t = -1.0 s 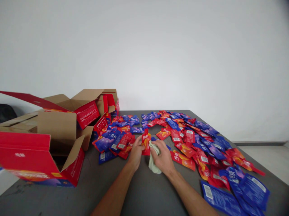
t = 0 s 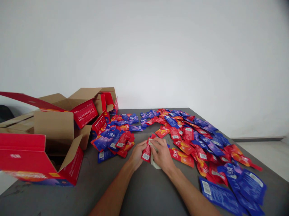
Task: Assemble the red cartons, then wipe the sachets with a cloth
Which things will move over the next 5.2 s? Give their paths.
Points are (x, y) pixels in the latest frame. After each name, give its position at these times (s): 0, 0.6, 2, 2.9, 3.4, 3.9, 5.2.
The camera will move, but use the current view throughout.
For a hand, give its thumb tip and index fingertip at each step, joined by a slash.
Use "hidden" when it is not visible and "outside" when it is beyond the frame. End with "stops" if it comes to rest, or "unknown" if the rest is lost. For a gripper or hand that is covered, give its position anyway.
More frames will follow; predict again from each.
pale green cloth: (154, 160) (158, 162) (153, 165) (156, 159) (150, 165) (157, 155) (169, 162)
red sachet: (148, 150) (137, 141) (135, 145) stops
blue sachet: (167, 145) (167, 145) (147, 141) (143, 143) (145, 140) (149, 148) (121, 160)
left hand: (150, 144)/(154, 141) (140, 145)/(141, 133) (148, 145)/(149, 138) (141, 142)/(141, 136) (143, 138)/(145, 135) (147, 142)/(152, 137) (157, 154)/(159, 145)
right hand: (153, 146)/(148, 142) (155, 147)/(155, 140) (150, 149)/(146, 147) (154, 144)/(154, 141) (145, 153)/(141, 149) (157, 141)/(155, 138) (167, 144)/(168, 145)

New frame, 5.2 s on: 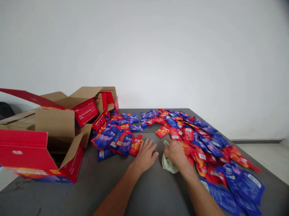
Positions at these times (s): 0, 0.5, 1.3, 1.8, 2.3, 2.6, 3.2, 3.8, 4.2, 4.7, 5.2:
pale green cloth: (168, 162) (165, 161) (159, 160) (156, 159) (158, 151) (154, 151) (156, 154) (157, 154) (153, 155) (156, 154) (151, 165)
red sachet: hidden hidden (187, 168) (185, 162) stops
left hand: (157, 153)/(159, 145) (159, 159)/(155, 142) (150, 148)/(151, 146) (153, 146)/(152, 142) (148, 143)/(148, 139) (148, 140)/(148, 135) (153, 145)/(154, 137) (146, 143)/(145, 135) (150, 142)/(151, 139) (149, 142)/(153, 137) (147, 139)/(151, 138)

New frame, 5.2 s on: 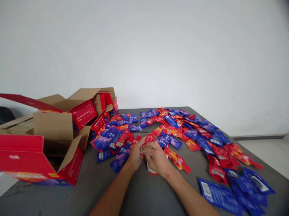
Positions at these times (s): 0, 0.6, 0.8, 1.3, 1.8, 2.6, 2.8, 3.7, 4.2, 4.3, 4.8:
pale green cloth: (150, 166) (161, 161) (161, 161) (160, 161) (152, 163) (152, 161) (154, 156) (150, 159) (154, 156) (152, 157) (155, 163)
red sachet: (148, 142) (126, 138) (124, 141) stops
red sachet: (154, 172) (154, 172) (154, 172) (149, 161) (142, 148) (145, 147) (145, 150) (144, 143) (147, 149) (146, 151) (142, 138)
left hand: (146, 139)/(150, 138) (131, 144)/(133, 138) (147, 147)/(144, 147) (151, 155)/(148, 148) (143, 139)/(144, 140) (147, 141)/(149, 137) (150, 145)/(153, 140) (144, 139)/(144, 133) (148, 141)/(153, 143) (148, 140)/(152, 142) (144, 140)/(144, 133)
right hand: (146, 153)/(141, 154) (158, 144)/(155, 142) (158, 144)/(156, 142) (157, 145)/(155, 143) (148, 150)/(144, 147) (150, 147)/(146, 145) (153, 143)/(151, 140) (147, 148)/(145, 143) (155, 142)/(152, 139) (152, 144)/(149, 141) (152, 149)/(147, 146)

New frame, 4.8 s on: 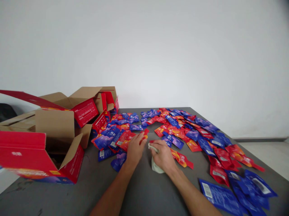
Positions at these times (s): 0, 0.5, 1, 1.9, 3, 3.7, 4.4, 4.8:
pale green cloth: (156, 163) (164, 160) (162, 158) (158, 154) (160, 155) (157, 153) (155, 158) (154, 162)
red sachet: (143, 137) (127, 140) stops
red sachet: hidden (157, 143) (156, 146) (152, 146) (153, 146) (146, 141) (150, 145) (148, 140)
left hand: (145, 139)/(145, 133) (146, 146)/(152, 138) (154, 147)/(154, 148) (152, 152)/(157, 140) (152, 154)/(155, 138) (145, 138)/(145, 141) (153, 145)/(153, 135) (147, 149)/(151, 133)
right hand: (153, 148)/(148, 146) (162, 144)/(160, 144) (162, 142)/(160, 139) (159, 140)/(156, 137) (161, 139)/(158, 137) (156, 143)/(153, 139) (154, 144)/(150, 142) (152, 147)/(148, 144)

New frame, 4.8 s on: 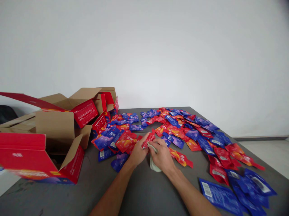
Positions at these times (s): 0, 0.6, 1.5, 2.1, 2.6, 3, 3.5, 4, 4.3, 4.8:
pale green cloth: (154, 162) (159, 163) (166, 161) (172, 160) (165, 162) (161, 159) (156, 161) (156, 158) (156, 166) (154, 160)
red sachet: (148, 140) (126, 136) (126, 140) stops
red sachet: (181, 159) (181, 159) (181, 159) (164, 151) (156, 146) (150, 141) (150, 141) (151, 146) (149, 140) (145, 141)
left hand: (147, 149)/(150, 133) (134, 143)/(131, 137) (153, 149)/(157, 142) (163, 157)/(167, 152) (153, 149)/(155, 147) (148, 145)/(151, 144) (149, 147)/(150, 138) (151, 152)/(154, 138) (150, 148)/(150, 136) (146, 143)/(142, 133)
right hand: (152, 147)/(148, 144) (156, 146)/(154, 144) (164, 142)/(161, 141) (169, 142)/(166, 140) (162, 145)/(159, 143) (159, 143)/(156, 141) (152, 147)/(149, 144) (154, 146)/(150, 143) (151, 151)/(146, 149) (152, 145)/(150, 142)

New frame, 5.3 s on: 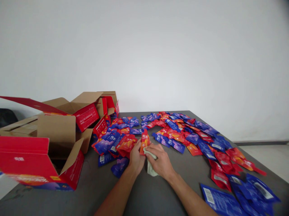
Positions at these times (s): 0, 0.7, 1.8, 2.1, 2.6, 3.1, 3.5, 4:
pale green cloth: (151, 165) (159, 158) (157, 168) (157, 167) (165, 165) (167, 164) (164, 161) (158, 160)
red sachet: (145, 143) (153, 151) (133, 135) (126, 142) stops
blue sachet: (161, 140) (161, 140) (161, 140) (161, 140) (161, 140) (164, 138) (154, 142) (153, 154)
left hand: (143, 141)/(146, 138) (152, 147)/(154, 143) (136, 142)/(137, 138) (137, 144)/(138, 140) (155, 148)/(156, 141) (160, 143)/(161, 139) (146, 141)/(144, 137) (154, 146)/(156, 142)
right hand: (149, 153)/(145, 150) (159, 145)/(154, 141) (153, 152)/(149, 150) (155, 152)/(151, 149) (164, 148)/(161, 147) (167, 147)/(164, 146) (162, 145)/(159, 143) (157, 146)/(153, 144)

